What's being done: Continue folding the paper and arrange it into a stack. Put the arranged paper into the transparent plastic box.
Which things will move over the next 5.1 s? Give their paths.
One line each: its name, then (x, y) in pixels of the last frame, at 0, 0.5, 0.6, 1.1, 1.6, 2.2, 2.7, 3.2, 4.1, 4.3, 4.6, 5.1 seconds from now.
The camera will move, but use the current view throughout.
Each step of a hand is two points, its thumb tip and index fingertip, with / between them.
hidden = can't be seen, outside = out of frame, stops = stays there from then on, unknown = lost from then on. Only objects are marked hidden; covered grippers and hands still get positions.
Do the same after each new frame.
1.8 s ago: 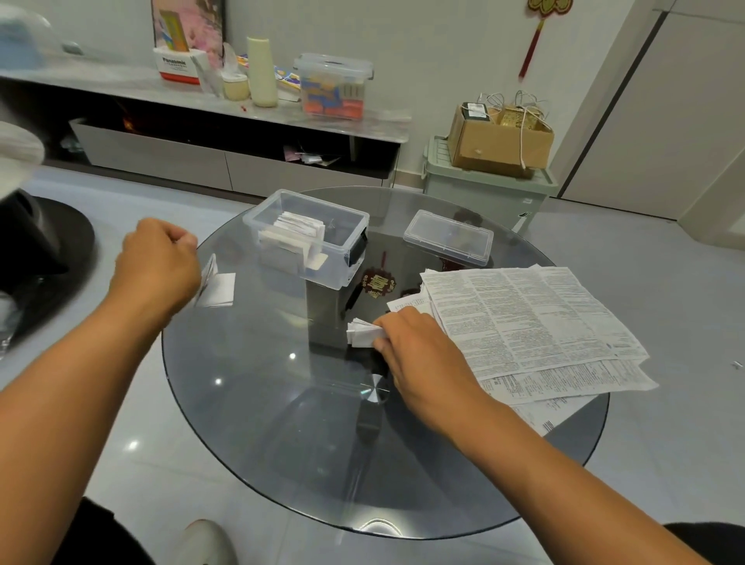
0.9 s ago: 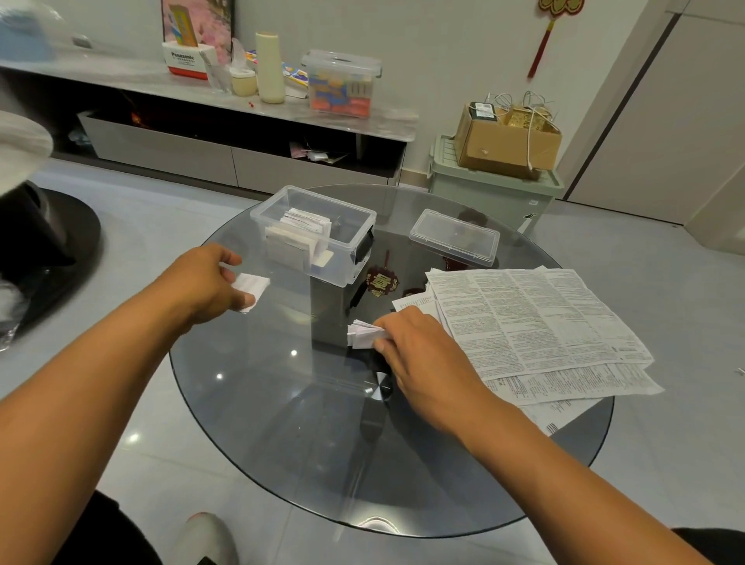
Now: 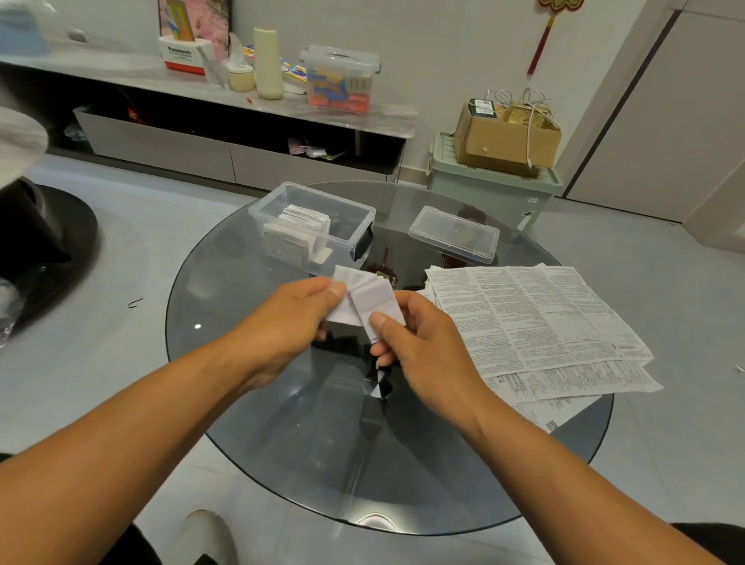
small folded white paper: (347, 296) (358, 293) (371, 288) (377, 286) (415, 229) (378, 243) hidden hidden hidden hidden hidden hidden
bundle of folded white papers: (377, 308) (378, 301) (387, 299) (387, 292) (424, 236) (387, 249) (325, 265) (329, 281) hidden hidden hidden hidden
open transparent plastic box: (313, 230) (313, 230) (313, 230) (320, 246) (342, 304) (340, 297) (321, 301) (307, 306) (337, 236) (339, 233) (334, 223) (334, 223)
left hand: (341, 287)/(361, 304) (369, 327)/(368, 289) (356, 296)/(357, 263) (310, 254)/(330, 243) (352, 347)/(351, 256) (345, 348)/(332, 296) (320, 347)/(318, 313) (325, 342)/(317, 296) (332, 270)/(330, 237) (331, 267)/(333, 230) (367, 285)/(387, 215) (410, 305)/(419, 262)
right hand: (377, 313)/(372, 301) (376, 299)/(377, 301) (385, 296)/(387, 301) (390, 298)/(398, 316) (422, 243)/(417, 252) (393, 258)/(385, 264) (352, 263)/(349, 269) (332, 280)/(323, 287) (420, 336)/(441, 301) (423, 337)/(440, 298) (441, 337)/(471, 296) (462, 338)/(477, 328)

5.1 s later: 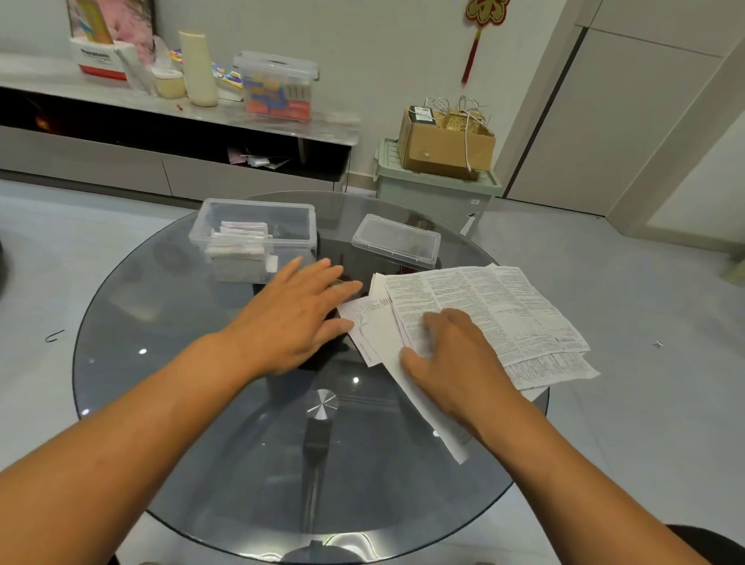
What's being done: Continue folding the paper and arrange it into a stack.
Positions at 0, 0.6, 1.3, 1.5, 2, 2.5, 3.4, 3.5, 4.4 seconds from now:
large printed leaflet: (487, 315) (483, 316) (372, 328) (374, 329) (381, 329) (362, 323) (319, 346) (319, 346) (344, 360)
left hand: (351, 319)/(359, 274) (367, 348)/(376, 300) (313, 370)/(337, 341) (317, 350)/(334, 339) (341, 362)/(335, 292) (327, 332)/(306, 257) (333, 384)/(338, 276) (323, 374)/(344, 310) (330, 376)/(345, 303)
right hand: (406, 347)/(421, 335) (434, 344)/(422, 329) (366, 403)/(347, 389) (408, 431)/(386, 357) (395, 349)/(419, 307) (409, 343)/(444, 286) (364, 354)/(340, 346) (365, 356)/(343, 343) (359, 363)/(383, 311)

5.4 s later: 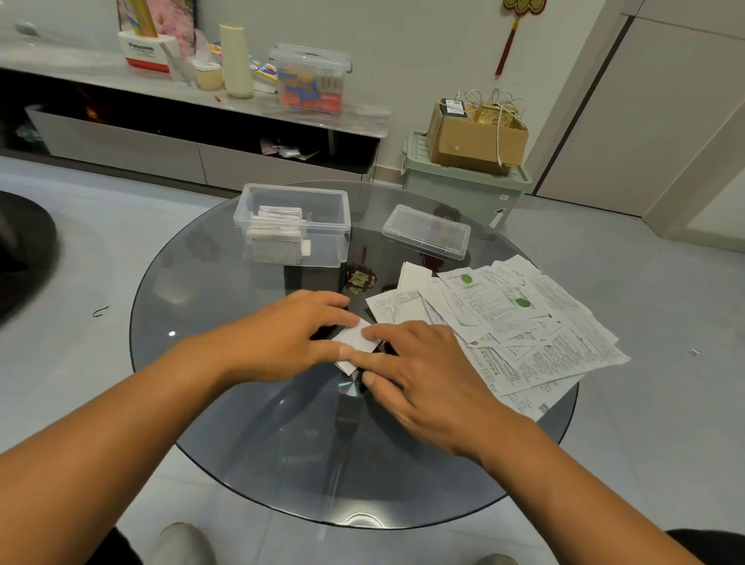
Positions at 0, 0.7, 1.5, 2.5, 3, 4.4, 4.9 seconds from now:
large printed leaflet: (355, 341) (327, 304) (292, 277) (281, 273) stops
small leaflet with green logo: (477, 296) (477, 287) (454, 296) (386, 339) (393, 348) (364, 347) (351, 316)
left hand: (357, 348)/(369, 315) (305, 327)/(349, 291) (303, 285)/(296, 293) (375, 374)/(397, 303) (382, 364)/(392, 312) (362, 358)/(381, 291) (338, 331)/(358, 317)
right hand: (369, 370)/(345, 346) (457, 312)/(479, 308) (472, 321)/(460, 337) (396, 358)/(406, 359) (413, 341)/(423, 308) (381, 356)/(364, 337) (425, 316)/(445, 293)

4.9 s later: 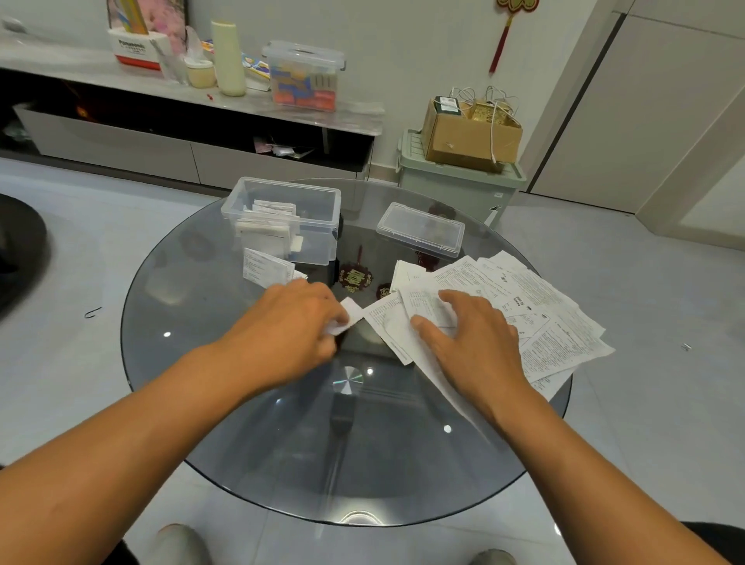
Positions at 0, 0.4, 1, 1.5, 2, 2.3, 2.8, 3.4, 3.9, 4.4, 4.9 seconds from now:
small leaflet with green logo: (345, 315) (340, 299) (300, 281) stops
small leaflet with green logo: (440, 302) (435, 301) (436, 308) (411, 313) (392, 338) (387, 331) (397, 332) (388, 331) (390, 344) (407, 353) (326, 299)
left hand: (332, 330)/(352, 316) (346, 323)/(347, 318) (340, 310)/(361, 293) (375, 341)/(381, 272) (377, 354)/(376, 338) (371, 347)/(377, 273) (369, 341)/(366, 334) (360, 335)/(380, 316) (378, 340)/(387, 304) (371, 369)/(408, 361) (294, 320)/(320, 313)
right hand: (419, 314)/(439, 290) (426, 314)/(437, 305) (402, 333)/(431, 301) (405, 323)/(389, 318) (390, 360)/(394, 308) (390, 344)/(406, 297) (388, 353)/(391, 327) (394, 355)/(379, 312) (373, 348)/(381, 313) (405, 330)/(407, 315) (439, 315)/(439, 331)

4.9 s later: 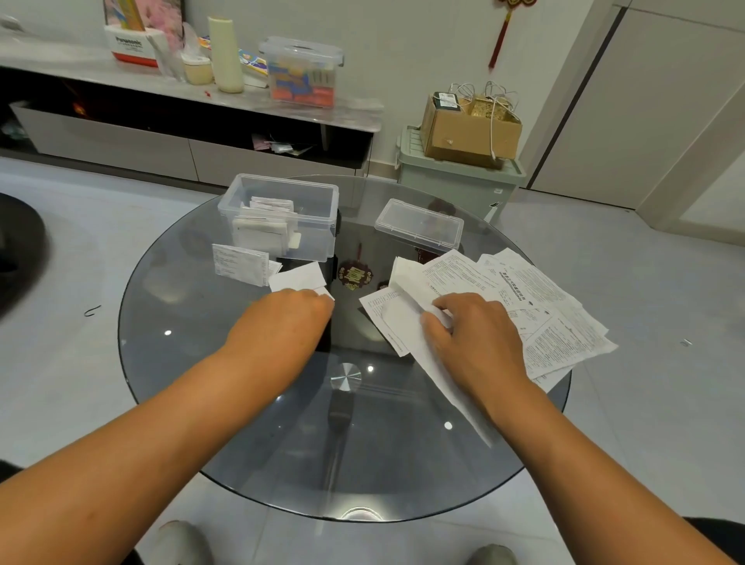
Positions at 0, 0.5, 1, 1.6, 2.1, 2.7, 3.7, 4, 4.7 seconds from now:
small leaflet with green logo: (297, 277) (297, 277) (297, 277) (297, 277) (297, 277) (297, 277) (342, 308) (330, 291) (366, 290)
small leaflet with green logo: (322, 295) (325, 311) (335, 351) (334, 357) (341, 373) (345, 367) (355, 342) (351, 329) (359, 325)
left hand: (293, 316)/(318, 310) (305, 316)/(336, 301) (327, 346)/(357, 314) (338, 360)/(334, 330) (351, 367)/(346, 357) (347, 387)/(339, 351) (339, 320)/(331, 314) (357, 339)/(359, 322) (363, 333)/(364, 322)
right hand: (437, 311)/(438, 327) (431, 319)/(427, 326) (370, 335)/(372, 318) (343, 363)/(349, 317) (355, 363)/(350, 363) (343, 356)/(349, 357) (360, 334)/(360, 328) (360, 323)/(361, 302) (366, 310)/(365, 321)

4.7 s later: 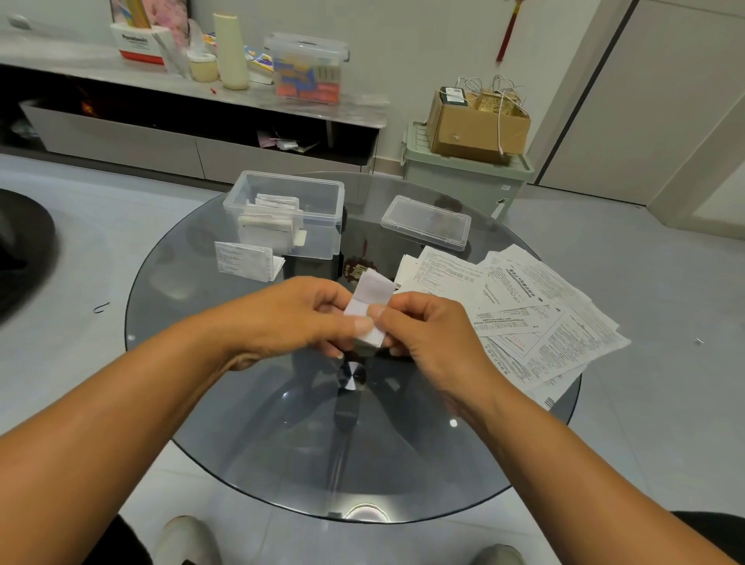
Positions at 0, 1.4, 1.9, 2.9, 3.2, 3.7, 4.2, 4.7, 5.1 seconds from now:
small leaflet with green logo: (372, 289) (373, 299) (327, 307) (308, 273) stops
small leaflet with green logo: (365, 324) (361, 308) (328, 316) (300, 289) stops
white leaflet with barcode: hidden hidden (396, 317) (375, 317) (388, 323) (377, 336) (384, 332) (372, 338) (373, 341)
left hand: (370, 332)/(370, 321) (371, 320)/(360, 310) (329, 295)/(325, 302) (356, 366)/(383, 342) (361, 341)/(375, 325) (354, 357)/(364, 303) (384, 388)/(376, 331) (370, 386)/(368, 322) (357, 338)/(358, 342)
right hand: (372, 308)/(371, 320) (381, 304)/(372, 278) (401, 302)/(401, 273) (376, 359)/(382, 355) (393, 363)/(390, 287) (392, 339)/(419, 286) (407, 325)/(423, 278) (393, 353)/(375, 323) (394, 360)/(381, 332)

